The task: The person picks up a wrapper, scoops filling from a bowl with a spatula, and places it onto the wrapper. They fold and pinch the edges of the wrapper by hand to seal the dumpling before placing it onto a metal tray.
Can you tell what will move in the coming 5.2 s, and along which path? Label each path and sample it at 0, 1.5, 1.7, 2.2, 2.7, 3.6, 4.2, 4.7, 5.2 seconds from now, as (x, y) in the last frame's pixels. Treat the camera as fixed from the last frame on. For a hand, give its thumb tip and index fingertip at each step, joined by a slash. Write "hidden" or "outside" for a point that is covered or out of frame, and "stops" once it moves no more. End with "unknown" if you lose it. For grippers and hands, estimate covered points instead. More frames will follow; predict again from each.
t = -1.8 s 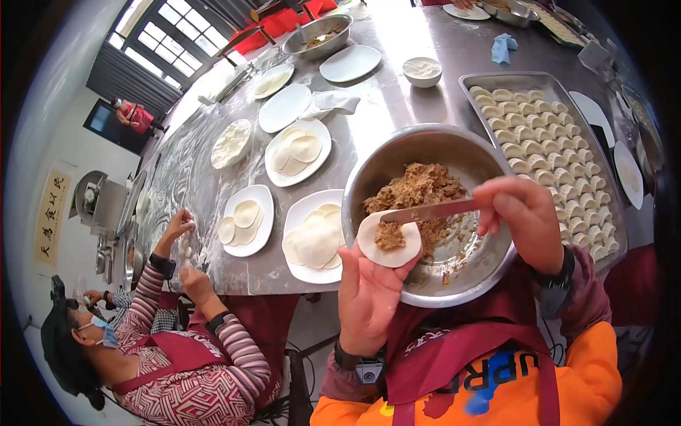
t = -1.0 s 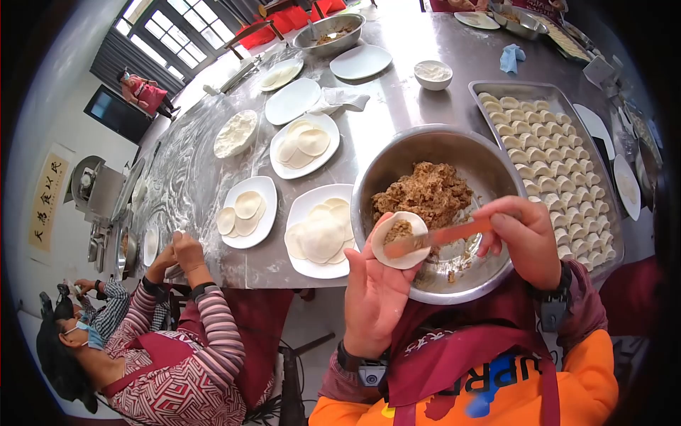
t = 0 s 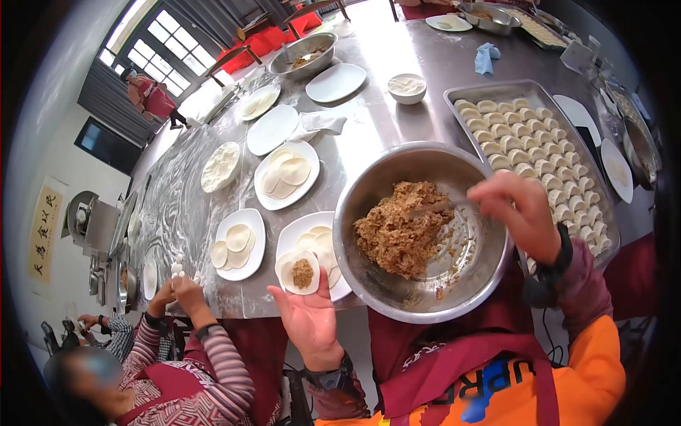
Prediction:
metal spatula: (447, 206) (464, 206) stops
dumpling wrapper with filling: (300, 273) (430, 285) (421, 288) (413, 291) (424, 290) (428, 286) (434, 287) stops
left hand: (269, 287)/(292, 258) (442, 298)/(432, 257) (433, 293)/(425, 259) (419, 307)/(406, 267) (433, 301)/(425, 265) (432, 290)/(427, 259) (437, 291)/(433, 260) (443, 296)/(436, 262) (443, 296)/(443, 266)
right hand: (489, 205)/(478, 200) (441, 278)/(449, 273) (439, 276)/(444, 271) (438, 292)/(438, 278) (444, 291)/(455, 278) (448, 286)/(453, 277) stops

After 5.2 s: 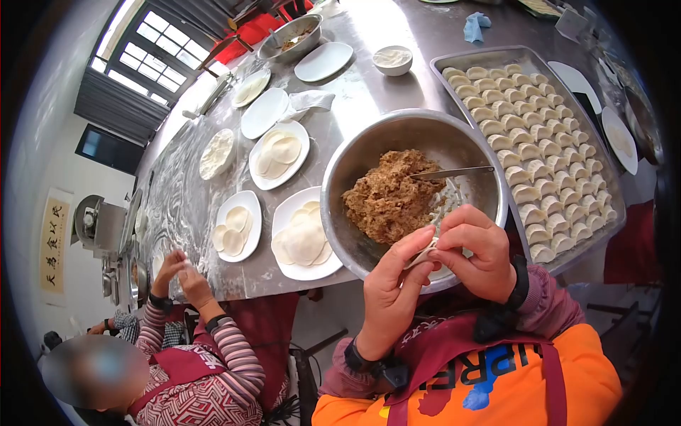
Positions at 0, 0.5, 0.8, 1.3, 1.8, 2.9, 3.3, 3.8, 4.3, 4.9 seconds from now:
dumpling wrapper with filling: (422, 255) (416, 243) (424, 247) (421, 242) (424, 245) (422, 252) (432, 253) (446, 254) (461, 256) (473, 252)
left hand: (428, 265)/(426, 232) (412, 251)/(397, 215) (428, 257)/(422, 223) (419, 253)/(412, 221) (423, 254)/(413, 218) (424, 263)/(409, 221) (425, 268)/(406, 224) (441, 267)/(435, 240) (451, 274)/(443, 233) (438, 259)/(462, 222)
right hand: (436, 254)/(441, 245) (434, 247)/(440, 239) (438, 246)/(443, 240) (435, 249)/(441, 241) (436, 250)/(440, 241) (428, 253)/(432, 246) (422, 279)/(407, 269) (436, 277)/(426, 263) (459, 252)/(452, 247) (480, 245)/(472, 229)

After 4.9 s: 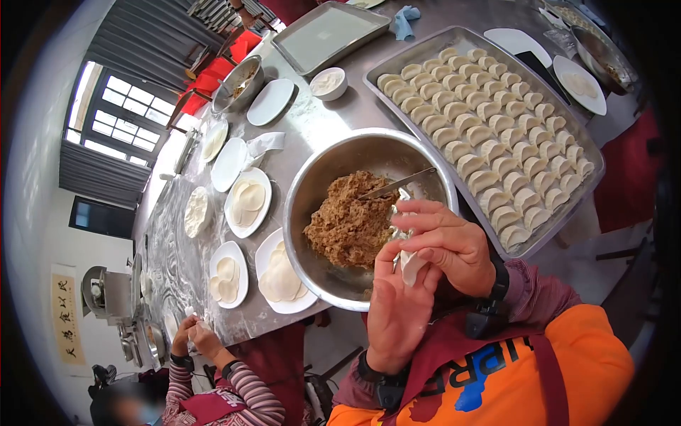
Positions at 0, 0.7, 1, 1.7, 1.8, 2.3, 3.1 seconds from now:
dumpling wrapper with filling: (412, 265) (416, 251) (401, 264) (397, 279) (399, 279) (406, 274) (436, 259)
left hand: (367, 282)/(400, 236) (365, 266)/(406, 231) (353, 266)/(403, 232) (368, 265)/(413, 242) (361, 264)/(417, 243) (362, 264)/(417, 243) (366, 262)/(430, 223)
right hand: (420, 256)/(406, 243) (423, 250)/(409, 236) (414, 258)/(401, 256) (407, 285)/(402, 282) (406, 289)/(404, 285) (417, 283)/(412, 280) (446, 244)/(427, 235)

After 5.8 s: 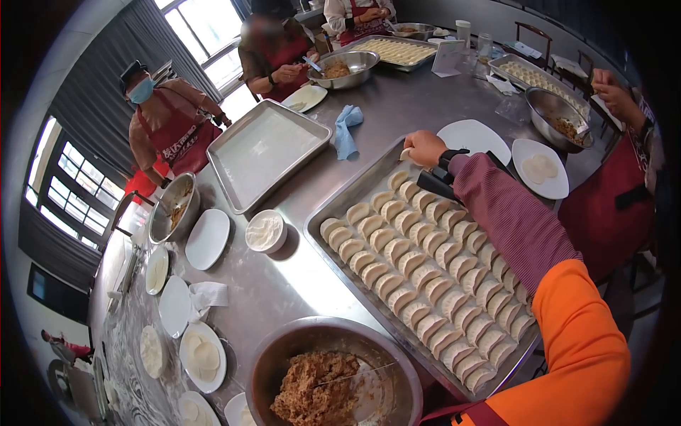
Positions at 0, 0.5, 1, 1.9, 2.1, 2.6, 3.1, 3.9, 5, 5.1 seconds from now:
metal spatula: (360, 373) (360, 373) (360, 373) (360, 373) (352, 374) (352, 367) (321, 394) (333, 400) outside outside
dumpling wrapper with filling: hidden hidden (406, 165) hidden hidden hidden (386, 220) stops

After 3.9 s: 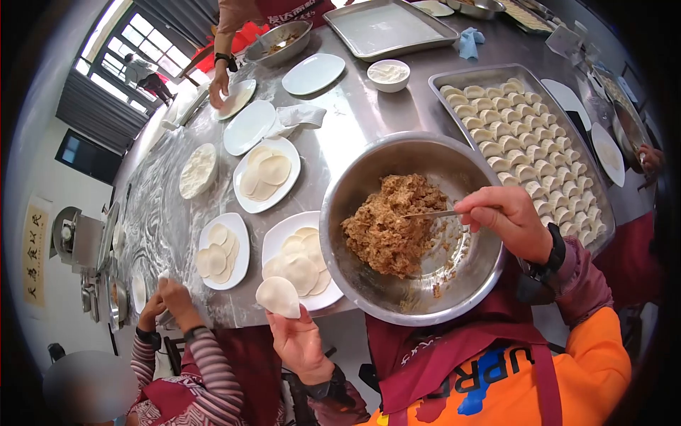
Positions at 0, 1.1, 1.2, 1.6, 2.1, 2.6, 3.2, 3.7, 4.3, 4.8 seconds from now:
metal spatula: (438, 213) (414, 260) (417, 263) (409, 263) (437, 224) (425, 209) (442, 203) (429, 228) (432, 228) (435, 191)
dumpling wrapper with filling: (279, 296) (377, 250) (382, 254) (363, 254) (330, 269) (312, 276) (341, 270) (385, 265) (368, 271) (348, 279)
left hand: (275, 314)/(266, 297) (314, 281)/(367, 227) (319, 281)/(371, 232) (306, 278)/(353, 236) (279, 296)/(314, 256) (271, 299)/(294, 263) (298, 289)/(323, 254) (328, 284)/(362, 244) (311, 289)/(352, 249) (293, 299)/(330, 261)
right hand: (474, 212)/(462, 211) (467, 297)/(452, 288) (463, 300)/(448, 293) (490, 270)/(477, 258) (488, 202)/(472, 200) (469, 210)/(455, 208) (481, 178)/(468, 181) (476, 199)/(462, 201) (484, 190)/(468, 194) (477, 188)/(464, 185)

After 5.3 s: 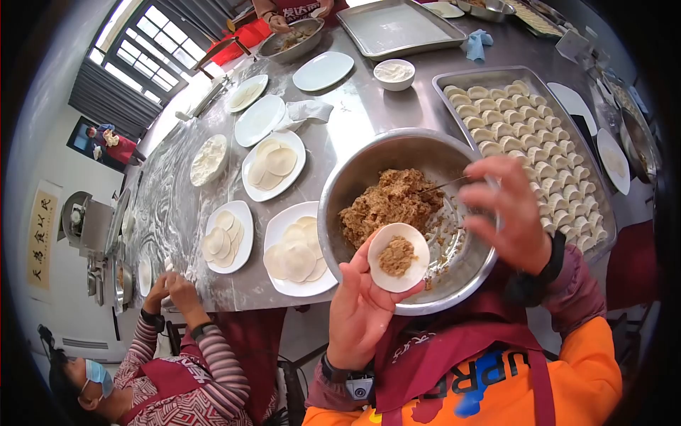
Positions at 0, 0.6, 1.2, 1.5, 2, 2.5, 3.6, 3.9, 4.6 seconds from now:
dumpling wrapper with filling: (398, 257) (413, 269) (402, 277) (402, 285) (405, 286) (414, 287) (421, 284) (422, 283) (429, 288)
left hand: (336, 261)/(383, 232) (424, 293)/(407, 242) (407, 299)/(395, 257) (407, 309)/(389, 261) (411, 309)/(396, 257) (418, 308)/(396, 256) (429, 301)/(413, 264) (430, 296)/(420, 264) (432, 299)/(427, 267)
right hand: (474, 218)/(472, 197) (431, 268)/(437, 259) (445, 266)/(433, 248) (432, 299)/(420, 287) (432, 295)/(427, 281) (440, 291)/(433, 274) (443, 288)/(449, 269) (444, 283)/(449, 272) (449, 279)/(453, 271)

